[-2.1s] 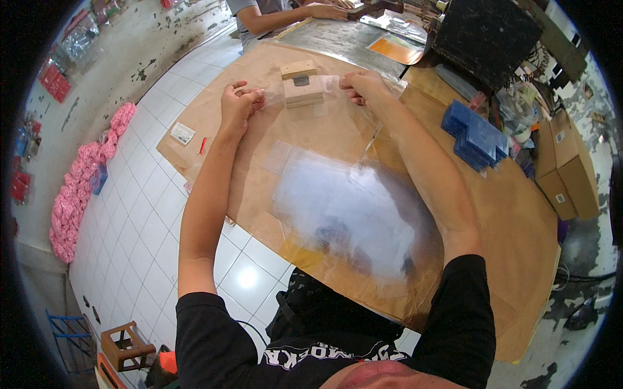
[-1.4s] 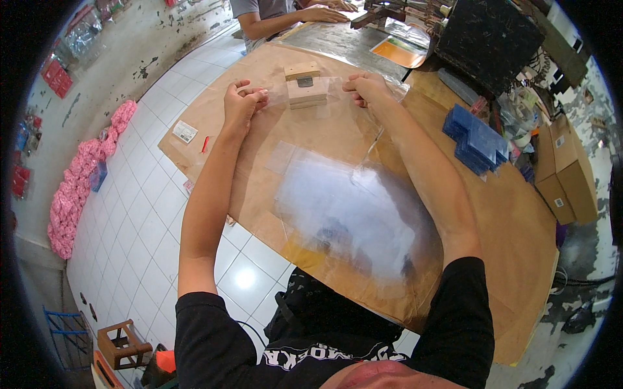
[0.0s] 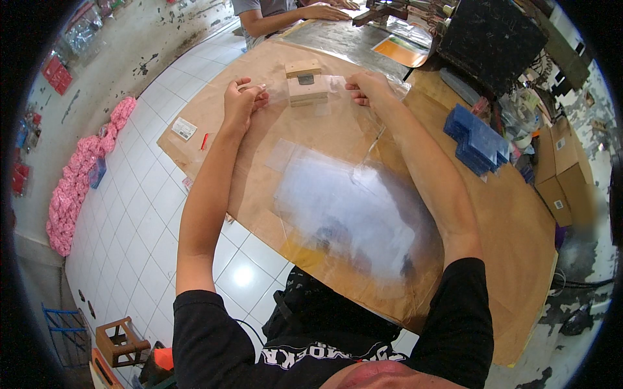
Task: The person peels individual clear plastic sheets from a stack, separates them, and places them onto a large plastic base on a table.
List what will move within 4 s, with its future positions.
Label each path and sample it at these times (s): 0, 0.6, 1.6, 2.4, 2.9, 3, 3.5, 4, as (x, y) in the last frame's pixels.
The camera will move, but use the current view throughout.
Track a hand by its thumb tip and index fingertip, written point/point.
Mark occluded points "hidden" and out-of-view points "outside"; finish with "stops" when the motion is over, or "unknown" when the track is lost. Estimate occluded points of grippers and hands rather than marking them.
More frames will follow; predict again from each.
left hand: (261, 85)/(250, 80) (239, 70)/(232, 64) (387, 168)/(389, 158) (354, 114)/(329, 85) (353, 112)/(328, 84) (353, 111)/(328, 83) (354, 111)/(329, 81) (358, 114)/(338, 84)
right hand: (349, 78)/(350, 81) (380, 135)/(378, 126) (398, 217)/(400, 175) stops

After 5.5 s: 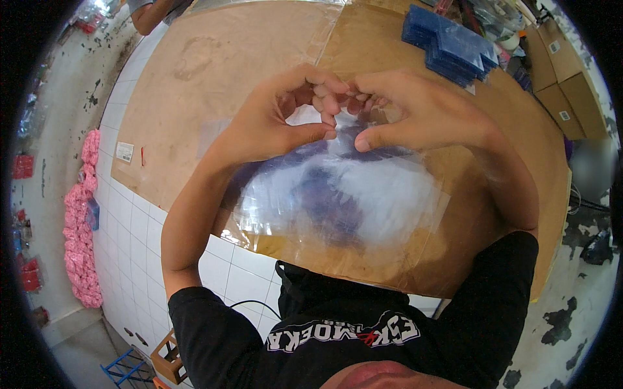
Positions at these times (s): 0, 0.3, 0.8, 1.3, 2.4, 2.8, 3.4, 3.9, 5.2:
clear plastic sheet: hidden (342, 147) (360, 123) (379, 103) (424, 89) (460, 71) (379, 108) (302, 97) (221, 64)
left hand: (333, 133)/(346, 93) (331, 120)/(336, 66) (333, 118)/(337, 96) (332, 116)/(335, 101) (338, 163)/(342, 163) (307, 146)/(309, 139) (332, 122)/(331, 75) (241, 72)/(243, 82) (183, 70)/(186, 83)
right hand: (366, 141)/(354, 106) (365, 121)/(344, 88) (367, 82)/(366, 83) (395, 38)/(390, 40) outside outside (376, 63)/(366, 55) (359, 66)/(362, 69) (250, 35)/(257, 39)

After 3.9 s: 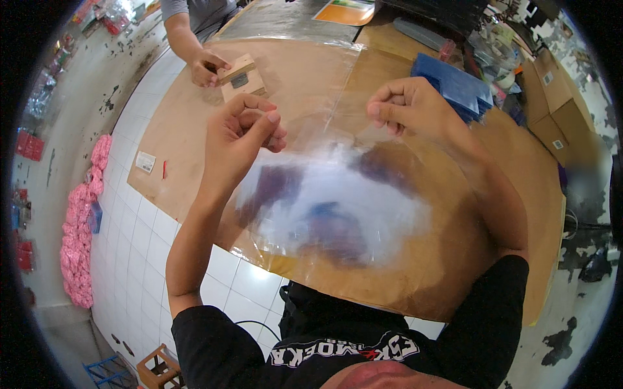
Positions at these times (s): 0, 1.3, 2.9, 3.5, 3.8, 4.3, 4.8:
clear plastic sheet: (323, 136) (248, 95) stops
left hand: (274, 109)/(274, 117) (212, 95)/(214, 108) (208, 93)/(212, 105) stops
right hand: (372, 111)/(374, 114) (276, 72)/(282, 76) (280, 65)/(285, 71) stops

